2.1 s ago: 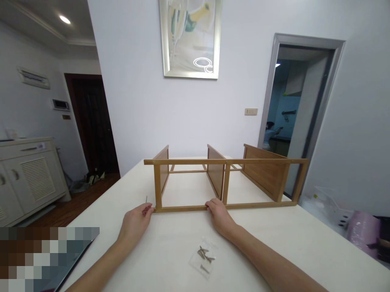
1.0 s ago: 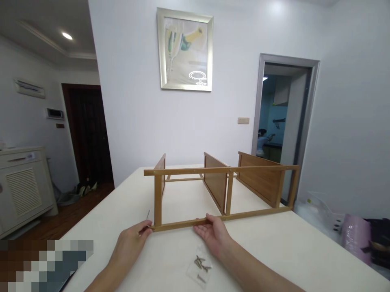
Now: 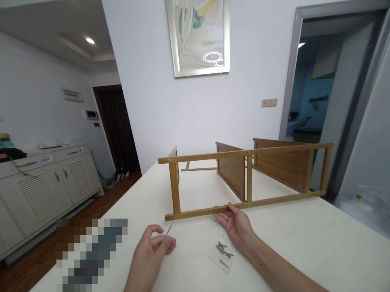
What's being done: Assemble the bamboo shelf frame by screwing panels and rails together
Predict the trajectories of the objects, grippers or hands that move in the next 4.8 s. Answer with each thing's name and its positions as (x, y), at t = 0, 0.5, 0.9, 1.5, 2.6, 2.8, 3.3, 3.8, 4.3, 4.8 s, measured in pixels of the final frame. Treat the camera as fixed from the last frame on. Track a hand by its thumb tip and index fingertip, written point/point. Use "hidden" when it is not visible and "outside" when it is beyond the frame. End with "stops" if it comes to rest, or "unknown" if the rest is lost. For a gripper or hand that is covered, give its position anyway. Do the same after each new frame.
small metal hex key: (168, 231) (169, 227) (171, 227) stops

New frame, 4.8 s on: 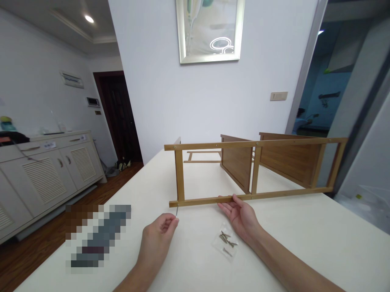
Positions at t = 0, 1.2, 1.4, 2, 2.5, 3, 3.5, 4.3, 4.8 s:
left hand: (178, 218)/(177, 221) (178, 213)/(175, 218) (177, 214)/(175, 217) (176, 212)/(176, 209) (176, 215)/(178, 217) (170, 220)/(181, 216) (181, 216)/(183, 216) (171, 216)/(178, 215) (173, 210)/(179, 211)

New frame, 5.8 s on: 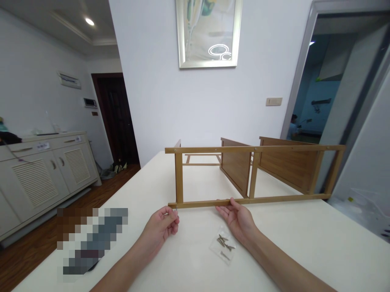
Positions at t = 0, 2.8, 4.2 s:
bamboo shelf assembly with three panels: (243, 170) (238, 174) (231, 181)
left hand: (179, 209)/(172, 215) (195, 225)/(197, 215) (193, 204)/(195, 211)
right hand: (229, 199)/(230, 200) (222, 198)/(220, 205) (333, 207)/(333, 208)

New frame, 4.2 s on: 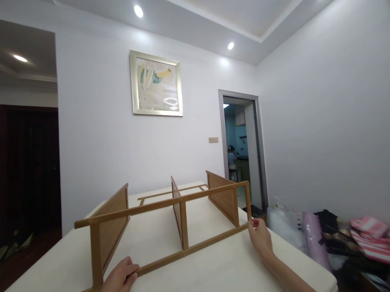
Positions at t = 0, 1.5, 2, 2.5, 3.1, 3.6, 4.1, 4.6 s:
bamboo shelf assembly with three panels: (180, 219) (181, 222) (180, 222) (178, 214) (176, 206) (176, 203) (177, 210) (177, 209)
left hand: (136, 269)/(138, 279) (102, 247)/(103, 228) (116, 194)/(106, 201) unknown
right hand: (249, 220)/(251, 220) (259, 210)/(259, 205) (229, 174)/(231, 172) unknown

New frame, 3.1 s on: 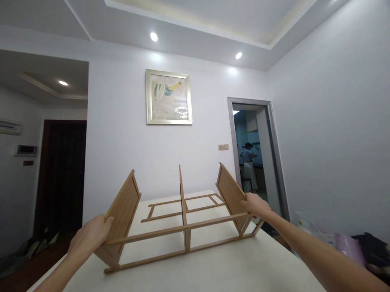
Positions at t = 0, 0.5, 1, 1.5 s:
left hand: (113, 216)/(108, 226) (102, 252)/(100, 259) unknown
right hand: (241, 201)/(245, 202) (248, 217)/(250, 220) (248, 231)/(249, 234) (248, 233)/(248, 234)

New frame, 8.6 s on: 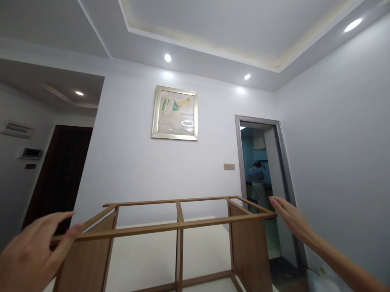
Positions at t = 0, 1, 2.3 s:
ladder-shaped bamboo side frame: (180, 213) (181, 211) (175, 194)

